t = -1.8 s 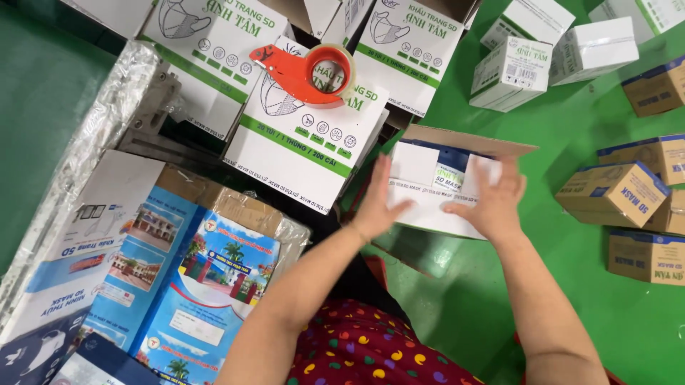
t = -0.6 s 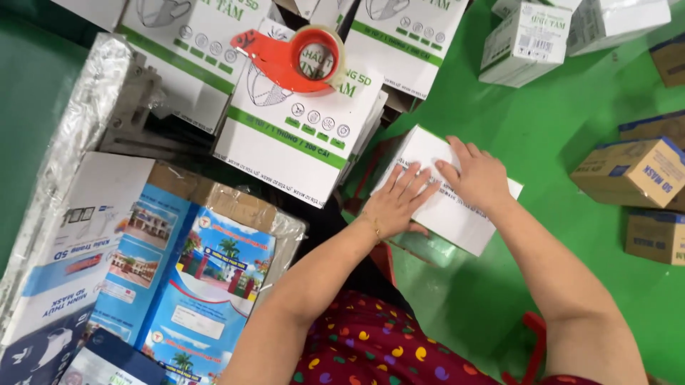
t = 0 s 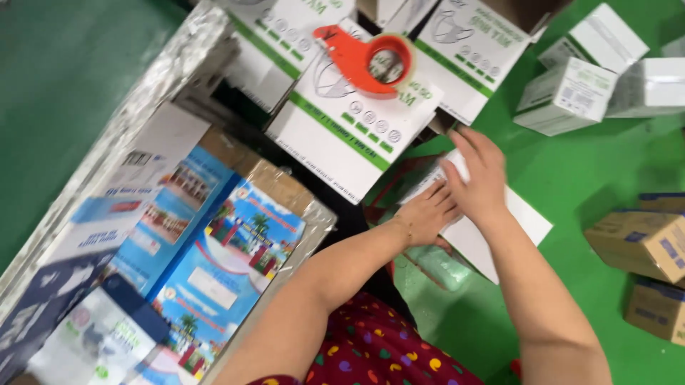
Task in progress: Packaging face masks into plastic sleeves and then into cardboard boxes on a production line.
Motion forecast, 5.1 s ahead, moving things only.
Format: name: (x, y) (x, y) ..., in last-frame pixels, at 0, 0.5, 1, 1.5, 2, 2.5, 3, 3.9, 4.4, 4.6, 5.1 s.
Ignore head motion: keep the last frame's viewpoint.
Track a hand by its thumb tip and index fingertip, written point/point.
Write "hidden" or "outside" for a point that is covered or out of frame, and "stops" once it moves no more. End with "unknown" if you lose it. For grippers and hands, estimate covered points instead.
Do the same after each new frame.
white filled mask carton: (476, 219) (457, 208) (463, 212) (473, 215) (474, 215) (470, 220) (470, 214) (466, 215) (438, 205) (448, 185) (454, 193)
orange tape dispenser: (366, 61) (399, 89) (495, 200) (496, 204) (507, 217) (504, 220) (499, 219) (566, 266) (507, 160) (336, 92) (353, 79)
left hand: (447, 252)/(462, 201) (442, 246)/(454, 191) (448, 213)/(451, 177) (450, 163)/(454, 169) (432, 168)/(434, 170) (434, 174)/(431, 175) (458, 217)/(457, 171) (435, 216)/(425, 154) (422, 193)/(403, 164) (411, 194)/(414, 168) (425, 204)/(420, 168)
right hand: (441, 163)/(452, 133) (420, 127)/(423, 80) (513, 207)/(506, 188) (518, 213)/(513, 194) (522, 223)/(518, 208) (519, 225)/(515, 211) (521, 219)/(515, 209) (555, 272)/(564, 262) (484, 194)/(507, 172) (349, 139)/(339, 104) (453, 186)/(488, 163)

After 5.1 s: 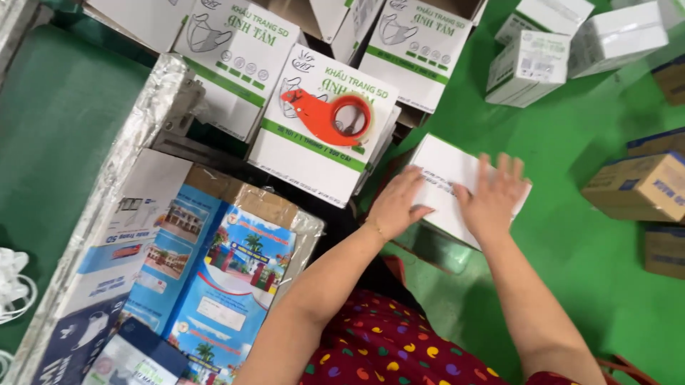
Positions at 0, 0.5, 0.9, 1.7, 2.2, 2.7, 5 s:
white filled mask carton: (458, 195) (496, 162) outside hidden hidden hidden hidden
empty open white carton: hidden outside outside outside (496, 188) (472, 179) hidden
stack of white masks: (11, 280) (11, 280) (11, 280) (11, 280) (11, 280) hidden outside
left hand: (431, 210)/(419, 176) (515, 232)/(537, 196) (360, 208)/(352, 178) (333, 225)/(317, 199) (448, 227)/(480, 200) (425, 236)/(440, 213) (52, 263)/(12, 249)
right hand: (456, 187)/(486, 159) (529, 208)/(497, 194) outside outside (562, 194)/(566, 166) (543, 211)/(571, 188) (395, 191)/(389, 176)

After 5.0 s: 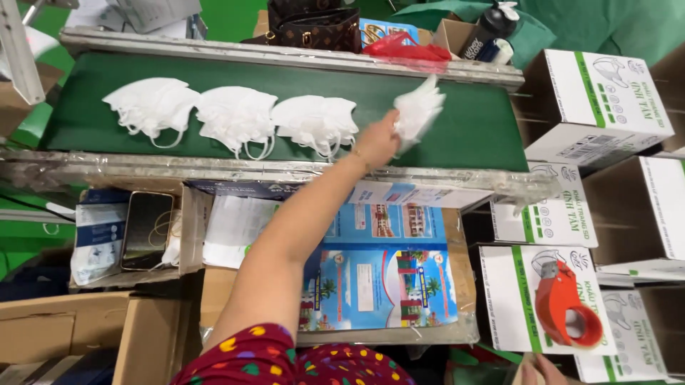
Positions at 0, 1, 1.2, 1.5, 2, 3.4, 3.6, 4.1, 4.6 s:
stack of white masks: (417, 112) (376, 286) (370, 292) (439, 319) (365, 281) (346, 303) (351, 319) (415, 242) (411, 241)
white and navy plastic sleeve: hidden (266, 248) (266, 248) (261, 243) (261, 246) (346, 301) (353, 315) (423, 242) (417, 240)
white and navy plastic sleeve: hidden hidden hidden hidden hidden (316, 257) (316, 257) (323, 253) (256, 240)
left hand: (397, 138)/(398, 116) (366, 297)/(381, 265) (355, 299)/(371, 271) (307, 257)/(306, 241) (304, 249)/(299, 240) (355, 277)/(350, 273) (365, 297)/(361, 292) (369, 294)/(365, 256) (297, 300)/(299, 262)
right hand: (520, 354)/(531, 342) (368, 297)/(371, 278) (373, 298)/(369, 287) (404, 301)/(395, 290) (379, 296)/(374, 275) (370, 301)/(371, 286) (372, 300)/(371, 293) (446, 253)/(455, 251) (410, 269)/(429, 248)

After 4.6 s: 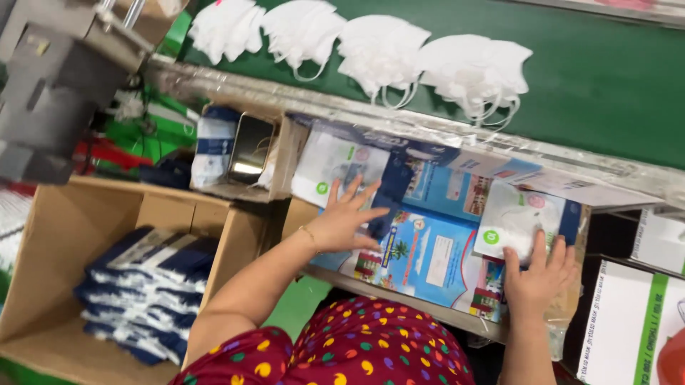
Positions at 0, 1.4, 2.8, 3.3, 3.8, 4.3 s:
stack of white masks: (519, 221) (531, 229) stops
stack of white masks: (475, 71) (461, 244) (448, 233) (464, 238) (442, 249) (420, 274)
white and navy plastic sleeve: (529, 224) (540, 232) stops
white and navy plastic sleeve: (351, 176) (361, 184) (360, 185) (419, 213) (417, 259) (425, 271)
left hand: (377, 246)/(387, 210) (437, 261)/(467, 216) (391, 188)/(385, 179) (430, 243)/(422, 239) (434, 230)/(430, 224) (447, 253)/(442, 247)
right hand: (506, 251)/(538, 235) (440, 256)/(466, 224) (456, 257)/(451, 235) (448, 236)/(455, 227) (443, 269)/(437, 252) (452, 263)/(454, 251)

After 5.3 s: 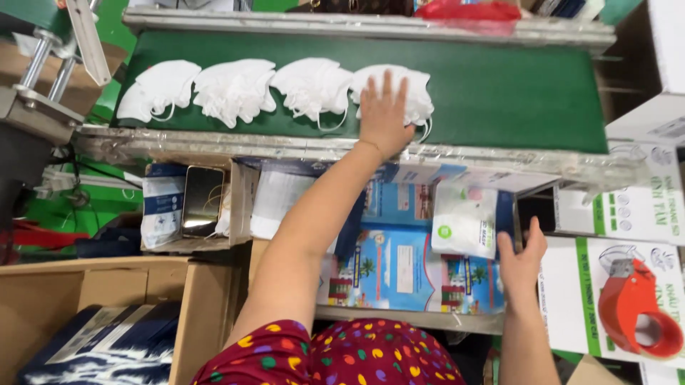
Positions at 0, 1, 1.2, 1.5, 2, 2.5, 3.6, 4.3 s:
stack of white masks: (393, 94) (407, 244) (418, 261) (424, 235) (394, 235) (415, 230) (386, 280) (464, 208)
stack of white masks: (312, 86) (312, 86) (312, 86) (312, 86) (312, 86) (312, 86) (312, 86) (399, 75)
white and navy plastic sleeve: (300, 211) (300, 211) (301, 202) (306, 201) (304, 201) (357, 212) (397, 274) (479, 214)
left hand: (413, 118)/(408, 77) (390, 250)/(408, 217) (360, 224)/(366, 204) (349, 218)/(347, 209) (344, 207)/(340, 202) (389, 238)/(382, 234) (407, 251)/(407, 246) (402, 102)/(399, 64)
right hand: (503, 235)/(524, 222) (398, 252)/(398, 234) (441, 259)/(428, 251) (427, 243)/(426, 229) (401, 250)/(391, 235) (400, 243)/(401, 234) (412, 257)/(410, 252) (508, 221)/(530, 205)

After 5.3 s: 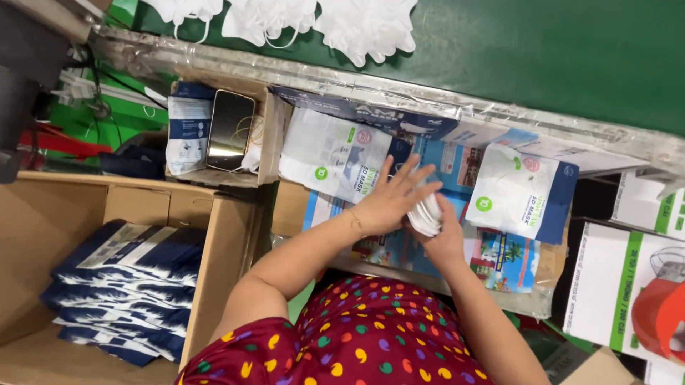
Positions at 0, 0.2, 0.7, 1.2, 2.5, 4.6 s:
stack of white masks: (425, 214) (432, 218) (431, 215) (427, 212) (411, 252) (562, 232)
white and navy plastic sleeve: (342, 158) (342, 158) (340, 158) (386, 170) (417, 249) (572, 233)
left hand: (410, 218)/(437, 185) (414, 222)/(437, 192) (384, 181)/(384, 171) (405, 204)/(399, 200) (436, 228)/(438, 217) (439, 224)/(444, 203)
right hand: (408, 227)/(433, 200) (425, 224)/(428, 210) (439, 241)/(433, 215) (431, 216)/(437, 201) (441, 240)/(448, 218) unknown

